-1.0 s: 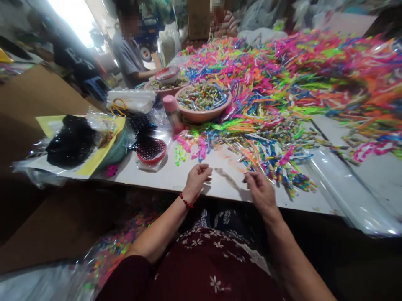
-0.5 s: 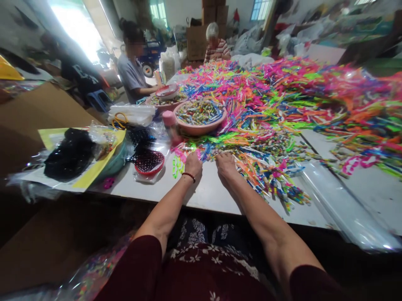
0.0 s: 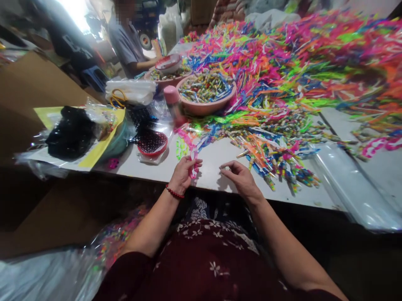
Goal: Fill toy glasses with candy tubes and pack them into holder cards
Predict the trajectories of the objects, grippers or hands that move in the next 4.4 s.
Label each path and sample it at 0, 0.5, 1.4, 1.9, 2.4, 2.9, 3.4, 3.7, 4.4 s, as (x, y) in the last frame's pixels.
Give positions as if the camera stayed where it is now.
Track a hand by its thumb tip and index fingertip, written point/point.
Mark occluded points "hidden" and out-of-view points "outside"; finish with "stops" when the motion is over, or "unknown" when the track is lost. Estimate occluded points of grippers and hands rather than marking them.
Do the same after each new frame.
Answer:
pink toy glasses: (194, 166) (204, 200) (203, 206) (205, 209) (250, 157) hidden hidden hidden hidden
blue toy glasses: (206, 140) (206, 140) (206, 140) (206, 140) (206, 140) (206, 140) (199, 187) (202, 202) (201, 212)
candy tube: (225, 169) (226, 183) (225, 193) (225, 197) hidden hidden hidden hidden hidden
candy tube: hidden hidden hidden hidden hidden hidden (218, 173) (221, 184) (221, 197)
left hand: (197, 160)/(193, 158) (218, 184)/(218, 185) (222, 198)/(222, 201) (223, 201)/(222, 204) (207, 157)/(207, 161) (197, 145)/(198, 143) (208, 174)/(207, 174) (218, 189)/(217, 190) (222, 200)/(218, 204)
right hand: (220, 169)/(221, 167) (226, 183)/(224, 178) (229, 194)/(225, 190) (228, 197)/(224, 195) (275, 161)/(272, 156) (231, 142)/(231, 142) (218, 174)/(214, 170) (223, 187)/(220, 181) (225, 199)/(220, 195)

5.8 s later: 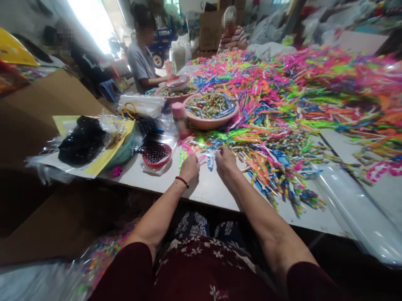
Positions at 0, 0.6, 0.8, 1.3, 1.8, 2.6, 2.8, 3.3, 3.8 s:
pink toy glasses: (200, 159) (208, 208) (210, 217) (212, 224) (211, 223) (211, 225) (210, 229) (223, 215) (287, 155)
candy tube: (219, 150) (228, 194) (230, 198) (230, 207) (229, 209) (230, 215) hidden hidden hidden
left hand: (197, 163)/(198, 160) (220, 192)/(222, 199) (225, 204)/(222, 207) (228, 211)/(228, 215) (228, 212)/(226, 216) (231, 217)/(226, 222) (232, 221)/(226, 226) (234, 204)/(229, 214) (215, 166)/(216, 161)
right hand: (218, 151)/(218, 148) (230, 195)/(226, 189) (231, 200)/(227, 193) (233, 208)/(227, 204) (232, 211)/(226, 206) (233, 216)/(227, 211) (232, 219)/(225, 215) (243, 212)/(237, 209) (285, 168)/(289, 160)

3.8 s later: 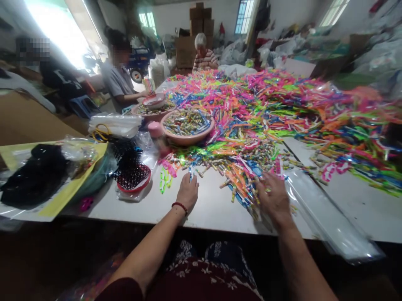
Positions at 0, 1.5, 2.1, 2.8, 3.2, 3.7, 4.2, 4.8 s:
blue toy glasses: (191, 171) hidden (170, 178) (188, 200) (185, 202) (188, 204) (189, 205) (192, 206)
bunch of candy tubes: hidden (192, 175) (200, 178) stops
candy tube: hidden hidden hidden (208, 212) (211, 208) (210, 217) (209, 220) (210, 224)
left hand: (197, 183)/(198, 177) (180, 186)/(179, 175) (181, 179)/(176, 183) (199, 197)/(193, 198) (203, 206)/(198, 205) (205, 207)/(200, 208) (207, 209)/(201, 211) (208, 210)/(202, 211)
right hand: (257, 181)/(260, 172) (196, 169)/(192, 160) (209, 201)/(212, 204) (201, 218)/(201, 214) (209, 214)/(206, 208) (211, 220)/(208, 216) (211, 220)/(209, 219) (214, 219)/(213, 221)

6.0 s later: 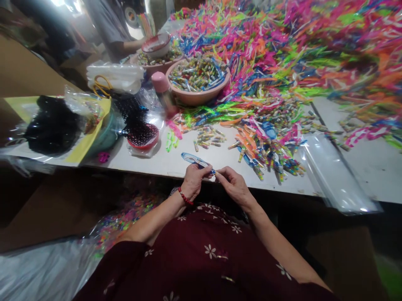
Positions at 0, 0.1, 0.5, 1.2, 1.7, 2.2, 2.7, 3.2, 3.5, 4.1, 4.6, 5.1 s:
blue toy glasses: (197, 162) (198, 162) (263, 133) hidden hidden hidden hidden hidden hidden hidden hidden hidden
yellow-green toy glasses: (175, 140) (175, 140) (172, 138) (185, 147) (200, 156) (204, 160) (205, 162) (204, 161) (266, 131) hidden hidden hidden
pink toy glasses: (175, 130) (175, 130) (175, 130) (175, 130) (175, 130) (175, 130) (175, 130) (175, 130) (192, 150) (192, 159) (201, 182) (201, 188)
candy tube: hidden hidden hidden (205, 147) (216, 166) (220, 170) (221, 170) hidden hidden hidden hidden hidden
candy tube: hidden hidden hidden hidden hidden hidden hidden hidden hidden (211, 153) (224, 168) (221, 171)
left hand: (216, 166)/(211, 167) (217, 165)/(213, 167) (178, 141)/(177, 139) (189, 152)/(185, 148) (208, 157)/(206, 156) (216, 161)/(210, 161) (216, 163)/(211, 162) (220, 165)/(215, 164) (196, 149)/(192, 149) (197, 155)/(192, 150) (214, 164)/(214, 167) (219, 175)/(216, 178)
right hand: (216, 174)/(215, 176) (217, 172)/(217, 175) (245, 145)/(249, 138) (208, 150)/(207, 149) (217, 166)/(214, 159) (221, 170)/(220, 169) (222, 170)/(220, 169) (221, 170)/(220, 170) (259, 148)/(265, 140) (211, 150)/(212, 150) (225, 163)/(222, 155) (221, 172)/(218, 169)

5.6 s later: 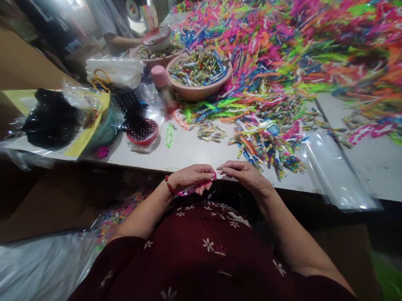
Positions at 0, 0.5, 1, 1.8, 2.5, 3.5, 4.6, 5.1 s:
pink toy glasses: (197, 186) (197, 187) (208, 184) (225, 143) hidden hidden hidden hidden
green toy glasses: (169, 135) (169, 135) (169, 135) (169, 135) (179, 144) (187, 148) (194, 153) hidden
left hand: (219, 176)/(215, 180) (219, 180)/(214, 184) (216, 186)/(209, 188) (186, 143)/(186, 148) (179, 149)/(176, 145) (205, 150)/(200, 148) (212, 155)/(208, 156) (189, 128)/(191, 128)
right hand: (222, 170)/(218, 170) (218, 174)/(216, 176) (218, 183)/(214, 181) (245, 152)/(244, 150) (204, 140)/(201, 141) (210, 157)/(210, 156) (215, 163)/(212, 162) (229, 138)/(228, 133)

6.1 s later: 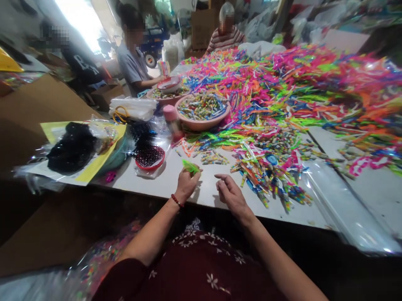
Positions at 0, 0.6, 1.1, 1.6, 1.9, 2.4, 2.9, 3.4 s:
green toy glasses: (191, 168) (198, 206) (202, 212) (201, 218) (201, 219) (198, 225) (252, 154) hidden
candy tube: (219, 186) (224, 192) (228, 197) (226, 201) (224, 204) (219, 213) hidden hidden
left hand: (200, 171)/(200, 171) (217, 202)/(217, 194) (220, 202)/(217, 201) (222, 203)/(220, 207) (223, 206)/(221, 211) (223, 218)/(215, 223) (189, 155)/(190, 156) (189, 158)/(188, 158)
right hand: (217, 181)/(215, 176) (213, 198)/(208, 188) (224, 200)/(222, 185) (226, 201)/(222, 195) (226, 204)/(222, 200) (221, 214)/(217, 211) (250, 166)/(253, 156) (221, 167)/(218, 166)

